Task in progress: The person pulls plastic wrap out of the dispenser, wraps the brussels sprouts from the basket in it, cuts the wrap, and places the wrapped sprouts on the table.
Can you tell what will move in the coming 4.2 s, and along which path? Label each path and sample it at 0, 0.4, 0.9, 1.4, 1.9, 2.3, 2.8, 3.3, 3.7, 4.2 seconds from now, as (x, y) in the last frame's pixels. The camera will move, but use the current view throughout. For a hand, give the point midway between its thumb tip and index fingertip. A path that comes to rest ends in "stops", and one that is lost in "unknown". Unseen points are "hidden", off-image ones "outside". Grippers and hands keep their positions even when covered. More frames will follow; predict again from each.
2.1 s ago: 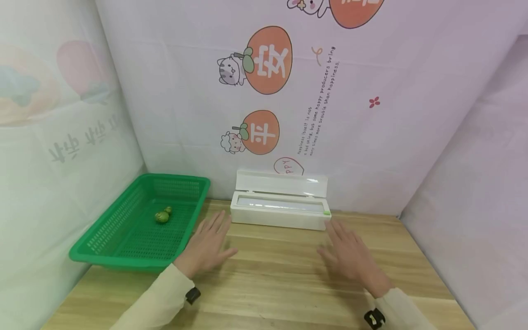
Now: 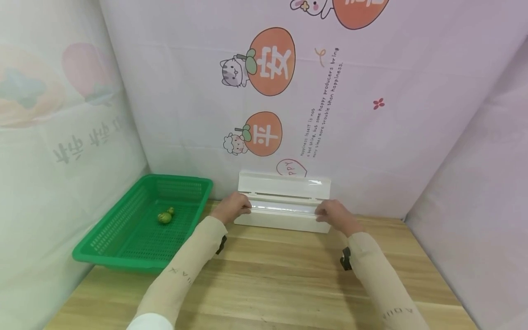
left hand: (255, 214) (255, 210) (257, 208) (256, 206) (255, 207) (252, 207) (251, 205) (247, 206) (244, 208) (242, 211)
right hand: (322, 217) (322, 217) (322, 215) (323, 212) (326, 212) (327, 213) (329, 213) (333, 213) (336, 217) (338, 229)

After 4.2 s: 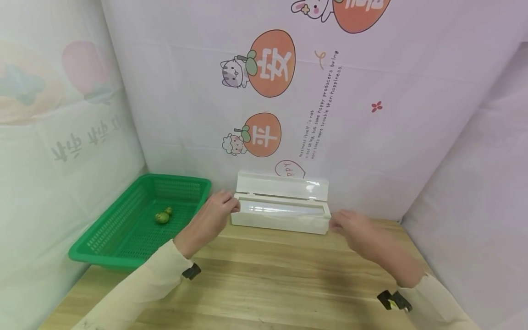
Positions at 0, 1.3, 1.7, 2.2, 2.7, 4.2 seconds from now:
clear plastic wrap sheet: (283, 214) (279, 246) (280, 247) (280, 248) (280, 251) (282, 252)
left hand: (241, 211) (243, 266) (244, 262) (243, 264) (242, 258) (179, 200)
right hand: (337, 230) (323, 281) (329, 268) (327, 275) (326, 271) (327, 277)

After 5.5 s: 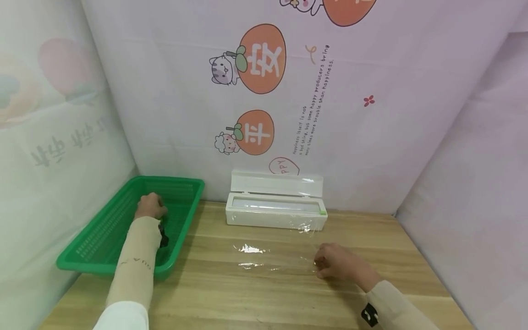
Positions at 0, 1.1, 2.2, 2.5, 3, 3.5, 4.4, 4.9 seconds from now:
small brussels sprout: hidden (203, 191) (264, 244) (272, 252) stops
left hand: (168, 208) (212, 195) (272, 247) (279, 256) (282, 257) (270, 248) (236, 269) (236, 270)

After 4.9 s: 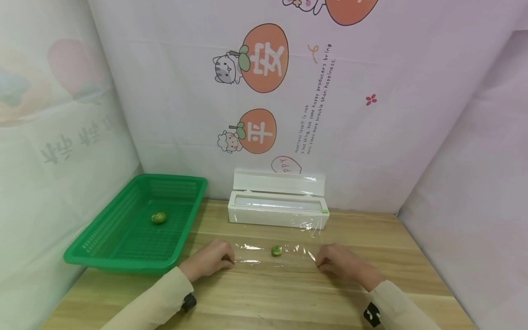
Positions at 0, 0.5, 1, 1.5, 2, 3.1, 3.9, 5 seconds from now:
small brussels sprout: (277, 250) (277, 250) (277, 250) (277, 250) (277, 250) (277, 250) (276, 244) (274, 236)
clear plastic wrap sheet: (277, 247) (278, 245) (277, 242) (279, 240) (278, 239) (278, 239) (277, 235) (278, 233)
left hand: (238, 267) (238, 262) (238, 248) (241, 239) (242, 243) (269, 246) (277, 247) (277, 238)
right hand: (326, 271) (327, 265) (326, 253) (324, 247) (321, 248) (301, 245) (283, 248) (280, 238)

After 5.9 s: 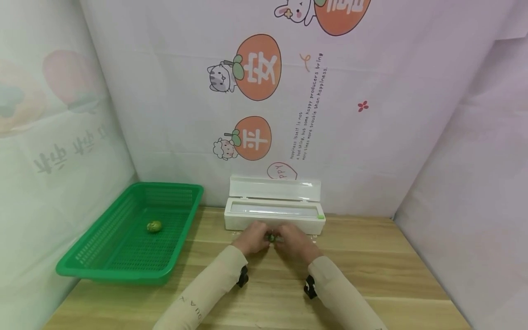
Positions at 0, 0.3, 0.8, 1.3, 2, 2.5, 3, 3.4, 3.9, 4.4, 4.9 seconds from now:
clear plastic wrap sheet: (273, 236) (273, 236) (286, 232) stops
green slide cutter: (321, 217) (321, 217) (321, 217) (321, 217) (321, 217) (321, 217) (321, 217) (321, 218) (321, 217) (319, 218) (305, 216)
left hand: (274, 241) (274, 241) (271, 237) (281, 226) (300, 218) (312, 219) (324, 219) (327, 219) (325, 219) (320, 218) (309, 219)
right hand: (278, 241) (279, 240) (292, 231) (317, 215) (322, 219) stops

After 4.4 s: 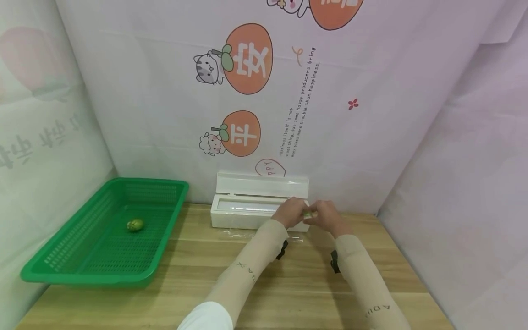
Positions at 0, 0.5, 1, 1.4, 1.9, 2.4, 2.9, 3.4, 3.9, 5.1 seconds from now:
small brussels sprout: (260, 235) (260, 235) (260, 235) (260, 235) (260, 235) (260, 235) (260, 235) (262, 234) (262, 236) (260, 258)
clear plastic wrap sheet: (293, 237) (293, 237) (293, 237) (293, 237) (293, 237) (293, 237) (259, 242) (263, 239) (265, 245) (267, 269)
green slide cutter: (308, 215) (294, 214) (246, 211) (216, 210) stops
left hand: (309, 216) (298, 217) (248, 214) (221, 210) (233, 210) (255, 230) (262, 237) (261, 232) (267, 238) (266, 260)
right hand: (309, 217) (310, 217) (310, 217) (309, 217) (312, 214) (289, 221) (269, 237) (265, 235) (265, 235) (267, 262)

